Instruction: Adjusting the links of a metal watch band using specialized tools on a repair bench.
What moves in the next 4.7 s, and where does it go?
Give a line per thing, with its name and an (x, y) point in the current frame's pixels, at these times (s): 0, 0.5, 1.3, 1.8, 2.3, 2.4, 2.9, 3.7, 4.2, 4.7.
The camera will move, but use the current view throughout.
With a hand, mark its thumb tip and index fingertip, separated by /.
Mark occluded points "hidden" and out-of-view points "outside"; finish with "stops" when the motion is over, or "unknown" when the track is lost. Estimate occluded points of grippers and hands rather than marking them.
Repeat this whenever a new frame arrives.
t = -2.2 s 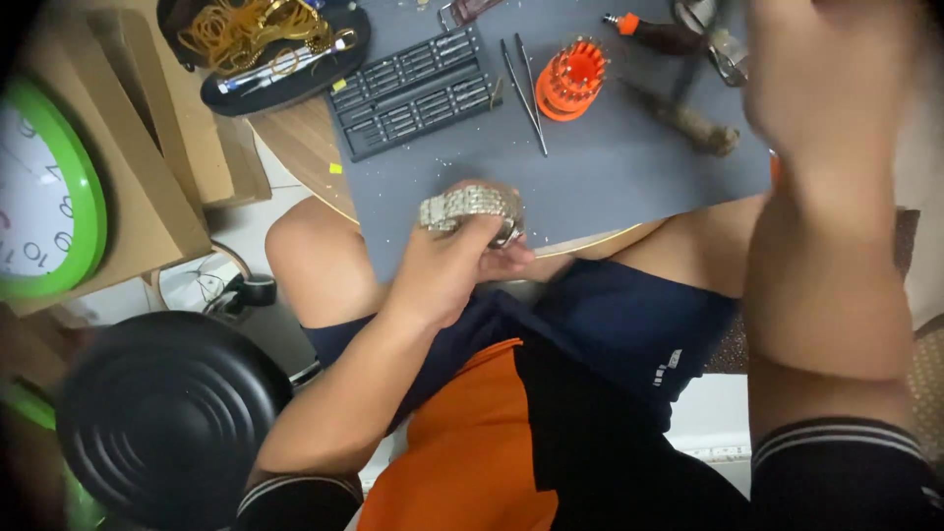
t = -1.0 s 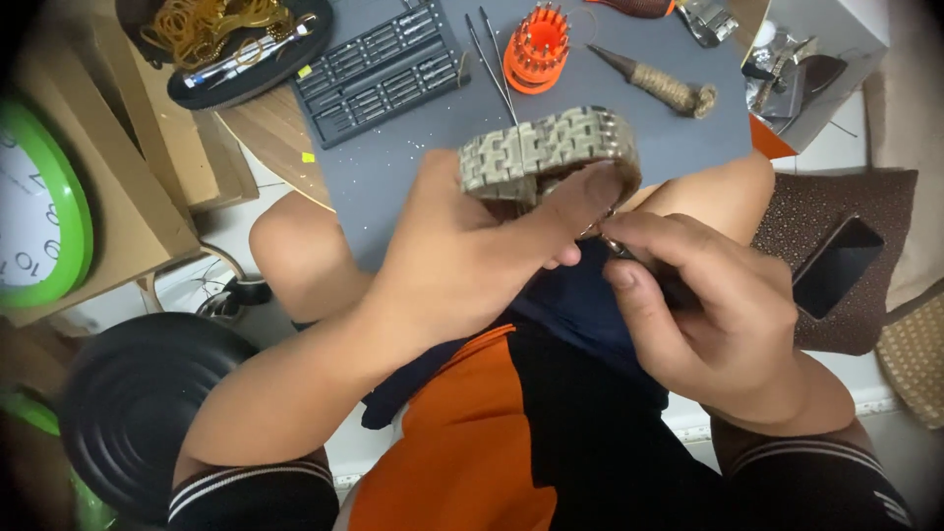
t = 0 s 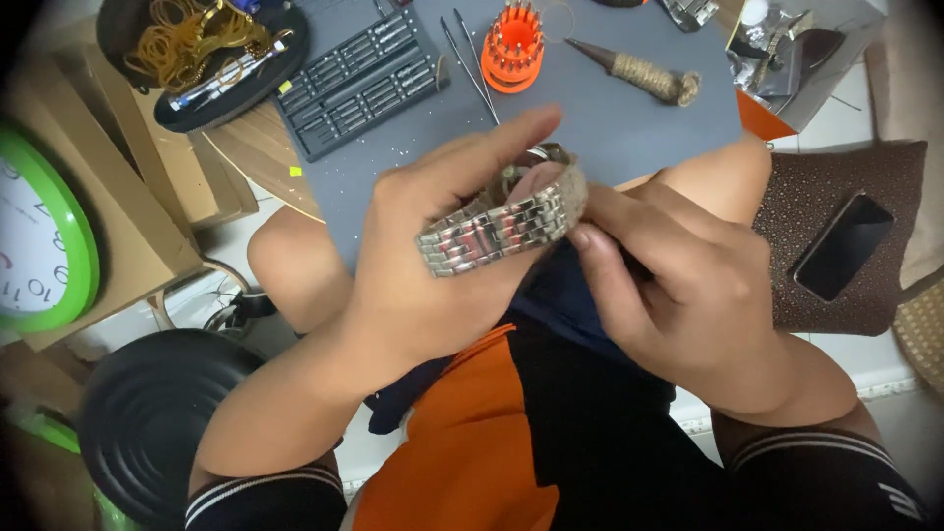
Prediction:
silver metal-band wristwatch: (509, 214) (518, 202) (478, 190) (495, 199) (492, 198) (491, 198) (491, 198) (491, 196) (512, 175) (480, 173)
black precision screwdriver: (634, 263) (627, 254) (551, 210) (556, 198) stops
left hand: (559, 225)/(553, 119) (566, 213)/(557, 106) (485, 187)/(496, 153) (504, 190)/(500, 150) (503, 217)/(502, 145) (502, 218)/(503, 144) (503, 214)/(505, 145) (497, 216)/(500, 145) (499, 192)/(512, 162) (493, 182)/(513, 178)
right hand: (587, 228)/(578, 196) (591, 216)/(573, 176) (532, 202)/(522, 201) (530, 197)/(522, 209) (526, 193)/(510, 203) (526, 194)/(510, 204) (521, 197)/(518, 213) (524, 198)/(518, 209) (531, 205)/(513, 210) (540, 208)/(548, 228)

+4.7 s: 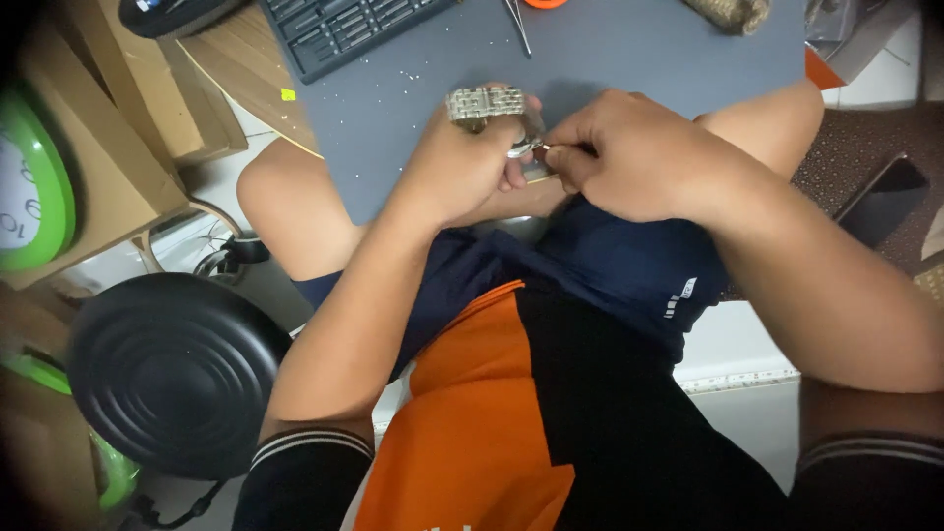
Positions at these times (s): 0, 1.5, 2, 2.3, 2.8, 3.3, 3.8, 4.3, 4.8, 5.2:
silver metal-band wristwatch: (496, 115) (512, 124) (521, 137) (518, 140) (515, 141) (488, 117) (479, 95) (473, 92) (479, 97) (499, 85)
black precision screwdriver: (581, 149) (739, 303) (736, 306) (734, 299) (736, 290) (650, 220) (638, 141) (645, 117) (649, 90) (639, 81)
left hand: (510, 125)/(533, 121) (546, 152)/(570, 168) (553, 163)/(573, 164) (552, 168)/(575, 163) (548, 164)/(564, 163) (517, 130)/(541, 145) (501, 106)/(514, 76) (497, 120)/(503, 98) (507, 133)/(497, 68) (509, 148)/(510, 89)
right hand: (564, 159)/(571, 183) (600, 271)/(642, 235) (593, 260)/(629, 231) (593, 254)/(630, 219) (594, 244)/(637, 210) (551, 191)/(572, 174) (541, 147)/(558, 132) (544, 137)/(561, 128) (553, 135)/(565, 121) (546, 126)/(559, 113)

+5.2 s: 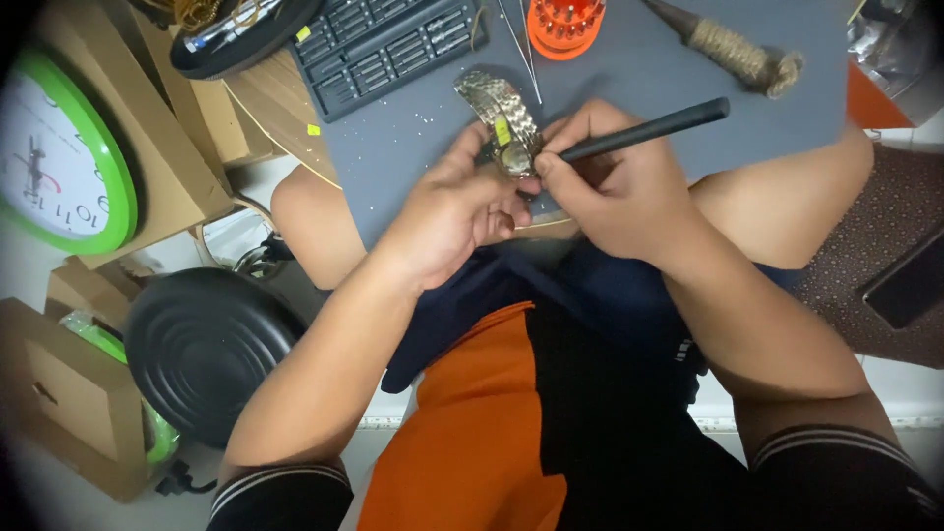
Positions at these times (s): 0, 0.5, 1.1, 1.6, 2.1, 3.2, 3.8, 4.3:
silver metal-band wristwatch: (501, 124) (515, 121) (526, 126) (524, 124) (512, 121) (501, 125) stops
black precision screwdriver: (637, 134) (674, 126) (668, 183) (658, 195) (655, 208) (632, 204) (645, 182) (649, 176)
left hand: (504, 188)/(514, 125) (524, 182)/(521, 139) (528, 165)/(546, 132) (532, 162)/(546, 128) (522, 154)/(534, 132) (535, 174)/(541, 159) (541, 170)/(536, 144) (543, 170)/(538, 142)
right hand: (542, 171)/(554, 160) (575, 159)/(588, 147) (575, 176)/(592, 169) (567, 176)/(585, 176) (570, 182)/(588, 179) (550, 186)/(563, 178) (557, 164)/(569, 158) (556, 165)/(565, 162)

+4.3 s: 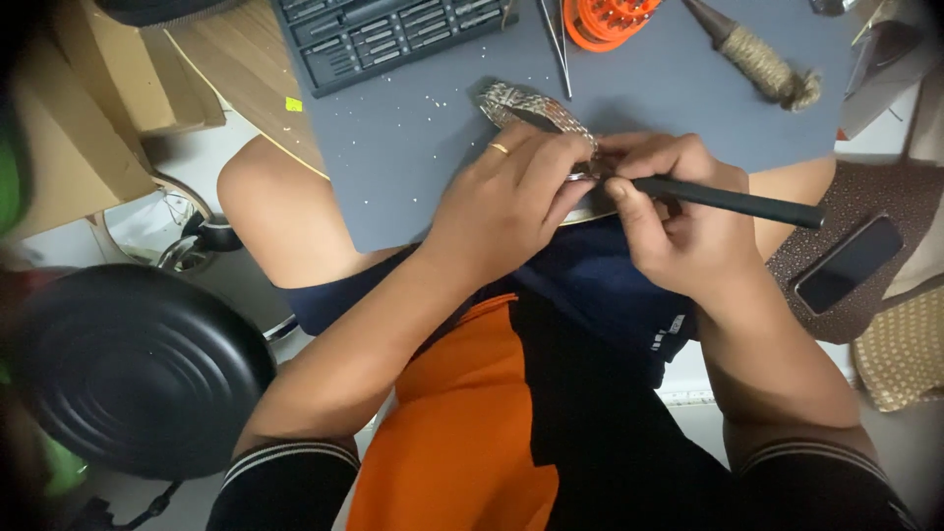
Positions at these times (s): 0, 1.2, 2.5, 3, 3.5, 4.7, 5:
silver metal-band wristwatch: (540, 121) (540, 125) (534, 130) (533, 131) (532, 142) (557, 147) (549, 135)
black precision screwdriver: (711, 196) (697, 221) (727, 265) (636, 200) (617, 198) (646, 214) (642, 206)
left hand: (591, 181)/(587, 149) (587, 178)/(594, 178) (577, 177)/(616, 120) (575, 170)/(606, 128) (578, 179)/(603, 136) (589, 182)/(658, 121) (600, 192)/(649, 102)
right hand: (604, 175)/(613, 172) (598, 194)/(619, 188) (741, 281)/(722, 227) (666, 234)/(650, 185) (657, 234)/(634, 180) (670, 242)/(644, 191) (673, 238)/(643, 185)

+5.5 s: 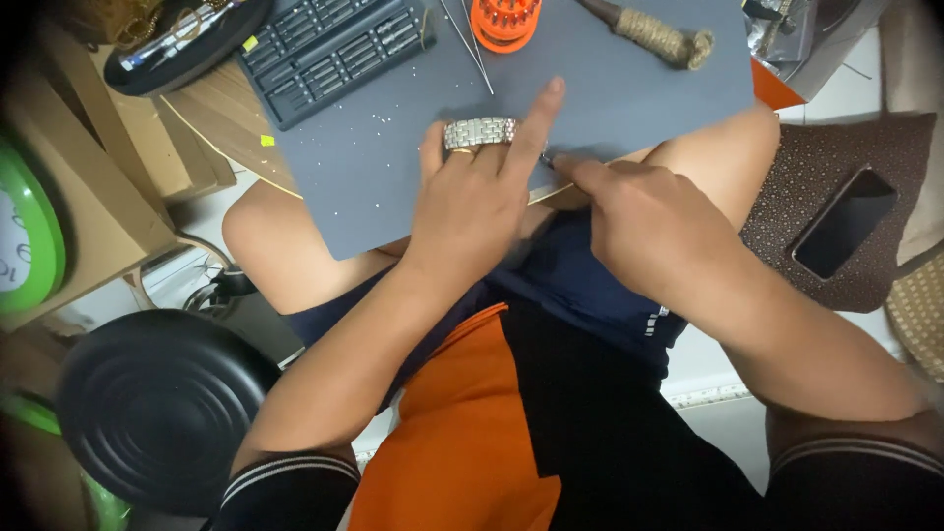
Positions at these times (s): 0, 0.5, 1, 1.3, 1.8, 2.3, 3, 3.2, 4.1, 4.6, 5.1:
silver metal-band wristwatch: (481, 134) (491, 133) (467, 123) (513, 160) (567, 255) (490, 250) (494, 270) (513, 257) (525, 253) (512, 215) (510, 204)
black precision screwdriver: (552, 161) (537, 158) (646, 162) (583, 137) (631, 244) (626, 221) (607, 228) (671, 229) (643, 262) (591, 236) (556, 240)
left hand: (513, 162)/(545, 86) (511, 168)/(533, 85) (541, 207)/(535, 114) (525, 241)/(563, 208) (535, 245)/(563, 183) (495, 211)/(538, 187) (505, 230)/(552, 228) (504, 249)/(533, 199) (532, 260)/(552, 190) (511, 218)/(528, 180) (517, 188)/(516, 152)
right hand: (604, 201)/(570, 164) (579, 198)/(547, 158) (610, 182)/(625, 127) (566, 163)/(559, 123) (583, 234)/(586, 212) (612, 233)/(597, 204) (615, 242)/(591, 192) (602, 272)/(608, 222) (558, 255)/(565, 237) (558, 233)/(560, 229) (546, 243)/(545, 233)

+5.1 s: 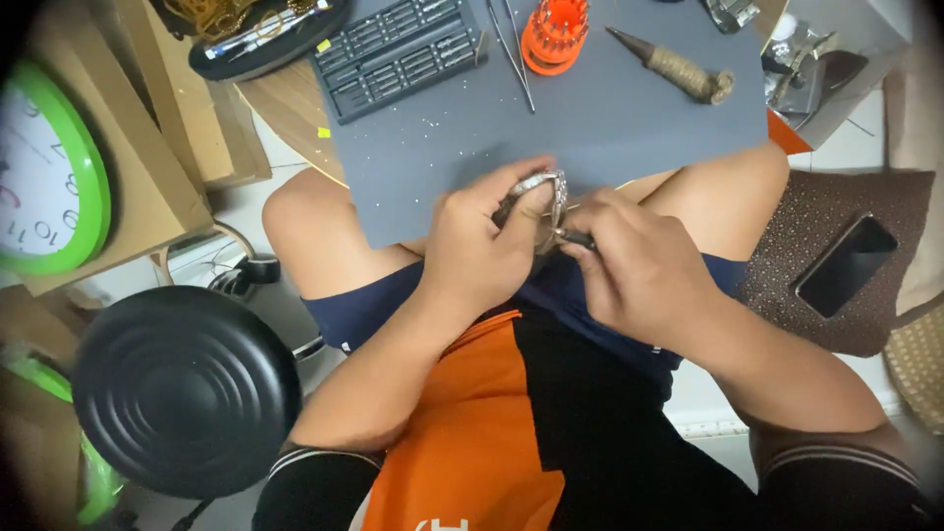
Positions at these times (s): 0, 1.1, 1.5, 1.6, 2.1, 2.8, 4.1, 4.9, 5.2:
silver metal-band wristwatch: (538, 204) (508, 186) (554, 234) (561, 239) (550, 222) (519, 230) (464, 221) (502, 194) (518, 157)
black precision screwdriver: (578, 237) (628, 175) (673, 197) (690, 197) (728, 185) (653, 177) outside (599, 178) (612, 190)
scrap of clear plastic film: hidden hidden hidden hidden (596, 227) (588, 208) (504, 203) hidden hidden
left hand: (545, 190)/(547, 158) (526, 197)/(501, 185) (567, 268)/(540, 291) (565, 283)/(523, 293) (558, 273)/(518, 294) (540, 270)/(522, 278) (486, 264)/(489, 290) (526, 252)/(525, 236) (521, 199)/(510, 146)
right hand: (568, 240)/(568, 231) (543, 180)/(556, 156) (589, 235)/(589, 226) (605, 248)/(604, 234) (613, 225)/(627, 221) (581, 244)/(599, 146) outside (548, 204)/(544, 224) (555, 183)/(548, 184)

